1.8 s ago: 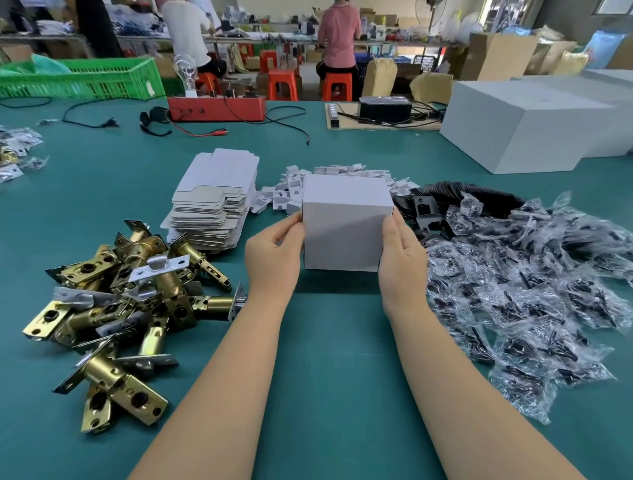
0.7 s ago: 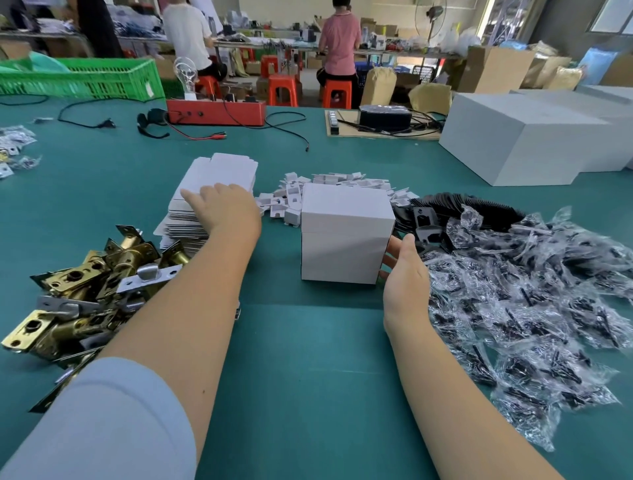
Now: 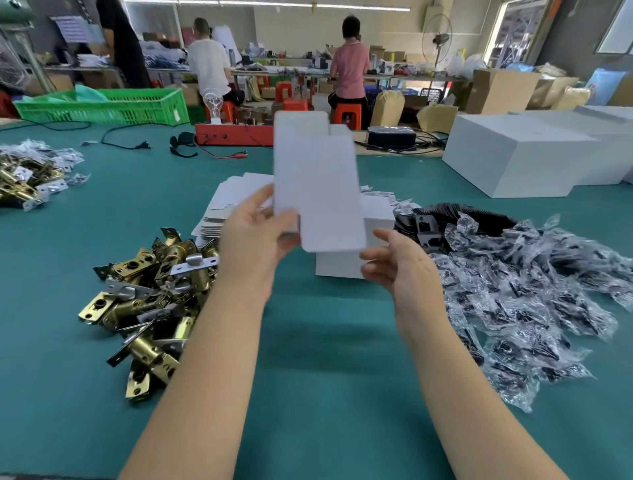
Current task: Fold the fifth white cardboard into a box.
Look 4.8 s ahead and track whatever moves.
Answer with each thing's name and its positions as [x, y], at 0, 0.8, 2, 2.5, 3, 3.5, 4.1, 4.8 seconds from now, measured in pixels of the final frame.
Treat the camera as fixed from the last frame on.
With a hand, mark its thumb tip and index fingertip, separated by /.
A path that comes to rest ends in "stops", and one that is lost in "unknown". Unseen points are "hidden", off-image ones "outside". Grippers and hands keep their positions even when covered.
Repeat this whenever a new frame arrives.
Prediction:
white cardboard box blank: [316, 185] [369, 248] [352, 263] [361, 266] [339, 276] [336, 280] [362, 307] [355, 298]
left hand: [296, 214]/[284, 183] [359, 288]/[344, 245] [329, 260]/[381, 263] [361, 259]/[367, 267] [329, 250]/[347, 255] [336, 262]/[332, 260] [340, 256]/[313, 292] [316, 244]/[316, 283]
right hand: [387, 234]/[369, 233] [411, 253]/[365, 259] [334, 305]/[355, 263] [371, 299]/[377, 247] [359, 300]/[352, 262] [391, 279]/[370, 274] [392, 262]/[399, 297] [381, 264]/[391, 301]

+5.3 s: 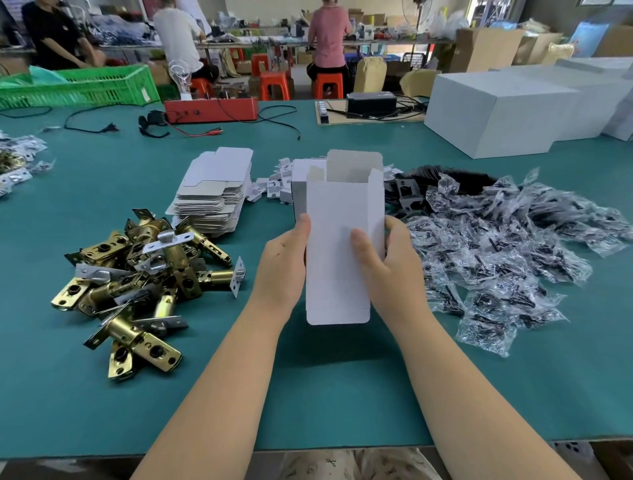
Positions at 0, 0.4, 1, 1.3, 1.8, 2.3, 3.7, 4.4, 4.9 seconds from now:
white cardboard box blank: [341, 240] [336, 252] [350, 275] [352, 293] [363, 312] [371, 310] [345, 224] [352, 224] [364, 225]
left hand: [311, 213]/[318, 242] [313, 221]/[304, 188] [327, 238]/[336, 204] [321, 227]/[330, 236] [319, 241]/[320, 214] [287, 205]/[356, 220] [282, 208]/[288, 196] [280, 201]/[291, 176] [325, 237]/[314, 195]
right hand: [355, 231]/[368, 219] [364, 229]/[349, 262] [363, 236]/[362, 205] [355, 240]/[350, 227] [352, 251]/[350, 246] [353, 250]/[346, 241] [374, 225]/[369, 222] [377, 228]/[374, 221] [394, 216]/[386, 217]

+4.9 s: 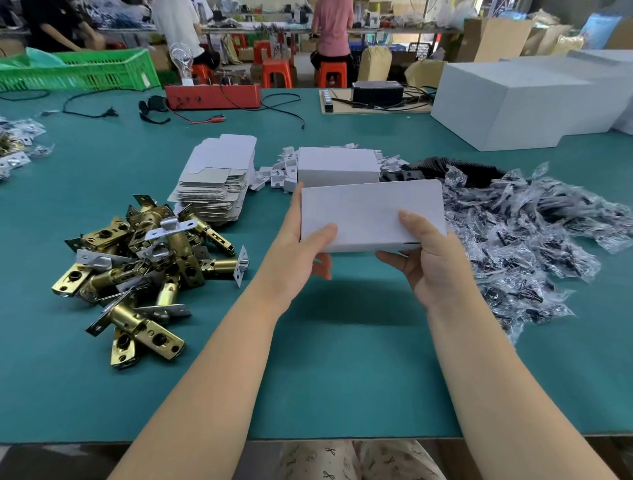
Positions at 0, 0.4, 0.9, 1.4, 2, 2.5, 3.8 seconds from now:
white cardboard box blank: [372, 216] [342, 213] [343, 238] [337, 236] [350, 242] [342, 243] [340, 256]
left hand: [332, 226]/[321, 184] [321, 253]/[336, 258] [313, 200]/[337, 207] [299, 210]/[301, 178] [302, 229]/[332, 192] [321, 236]/[339, 193] [355, 234]/[339, 237]
right hand: [403, 207]/[395, 208] [374, 231]/[360, 199] [336, 258]/[340, 227] [372, 199]/[346, 216] [396, 224]/[398, 187] [365, 234]/[370, 188] [367, 221]/[340, 234]

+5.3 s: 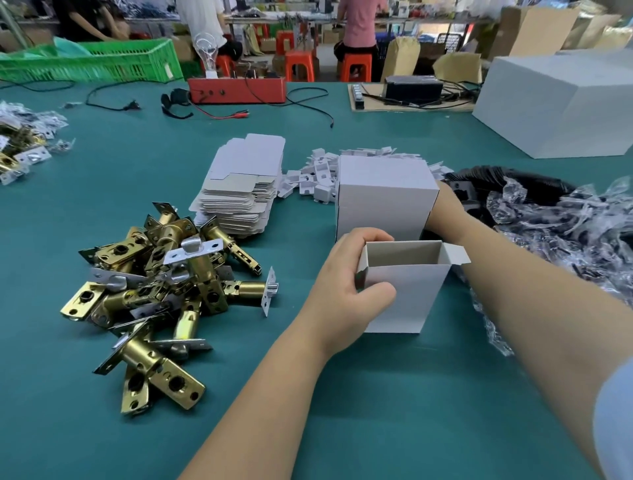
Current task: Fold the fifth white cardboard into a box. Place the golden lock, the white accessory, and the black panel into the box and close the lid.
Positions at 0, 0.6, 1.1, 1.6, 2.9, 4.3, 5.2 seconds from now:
white cardboard box blank: [401, 285] [399, 293] [398, 290] [400, 290] [408, 290] [402, 282] [414, 302]
golden lock latch: [250, 291] [250, 291] [266, 293] [307, 305] hidden [404, 258] [404, 258]
left hand: [382, 290]/[398, 248] [377, 294]/[394, 251] [294, 287]/[300, 278] [308, 275]/[287, 282] [409, 226]/[395, 220] [386, 242]/[391, 219] [407, 256]/[406, 279]
right hand: [415, 200]/[410, 199] [399, 272]/[400, 240] [386, 275]/[416, 239] [394, 277]/[416, 239] [386, 275]/[438, 207] [416, 190]/[411, 193] [446, 251]/[442, 221]

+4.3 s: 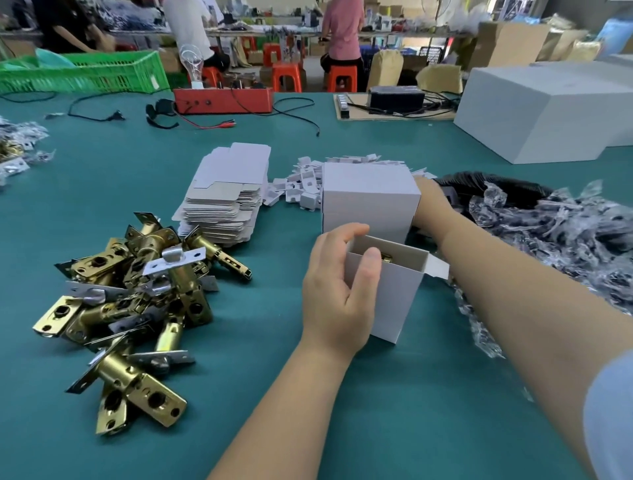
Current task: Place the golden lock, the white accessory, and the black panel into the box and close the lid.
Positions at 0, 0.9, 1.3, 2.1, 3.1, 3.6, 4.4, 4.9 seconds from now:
white cardboard box blank: [386, 287] [398, 306] stops
black metal strike plate: hidden hidden hidden hidden [452, 223] [459, 226] [456, 218] [412, 224]
left hand: [369, 247]/[373, 224] [390, 261]/[390, 284] [387, 269]/[383, 288] [365, 272]/[382, 277] [364, 270]/[379, 276] [367, 267]/[377, 274] [368, 258]/[373, 279] [371, 254]/[375, 246]
right hand: [400, 196]/[396, 199] [428, 255]/[422, 225] [421, 252]/[421, 244] [453, 206]/[433, 213] [460, 205]/[445, 217] [432, 235]/[460, 230] [477, 210]/[454, 202] [408, 216]/[408, 198]

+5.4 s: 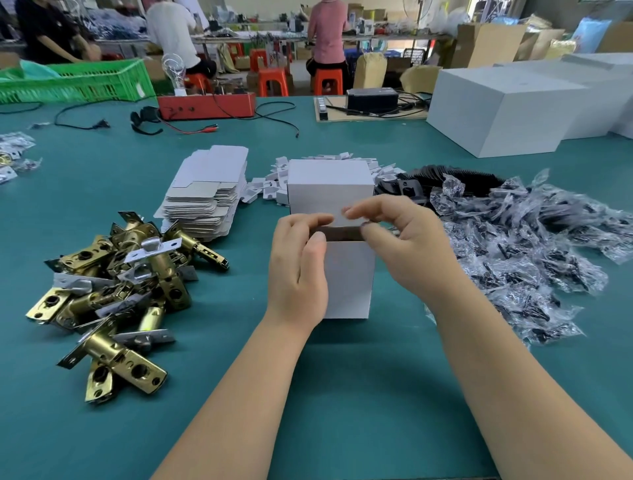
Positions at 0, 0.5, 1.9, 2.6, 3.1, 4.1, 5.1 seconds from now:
small clear bag of screws: hidden [416, 242] [376, 208] hidden hidden hidden hidden
left hand: [313, 233]/[336, 220] [317, 239]/[337, 228] [316, 239]/[335, 219] [308, 236]/[316, 208] [292, 241]/[314, 222] [319, 242]/[315, 197] [316, 239]/[324, 204]
right hand: [365, 223]/[346, 216] [412, 243]/[423, 236] [369, 214]/[367, 185] [332, 235]/[327, 239] [321, 239]/[339, 261] [380, 248]/[357, 196] [365, 228]/[355, 199]

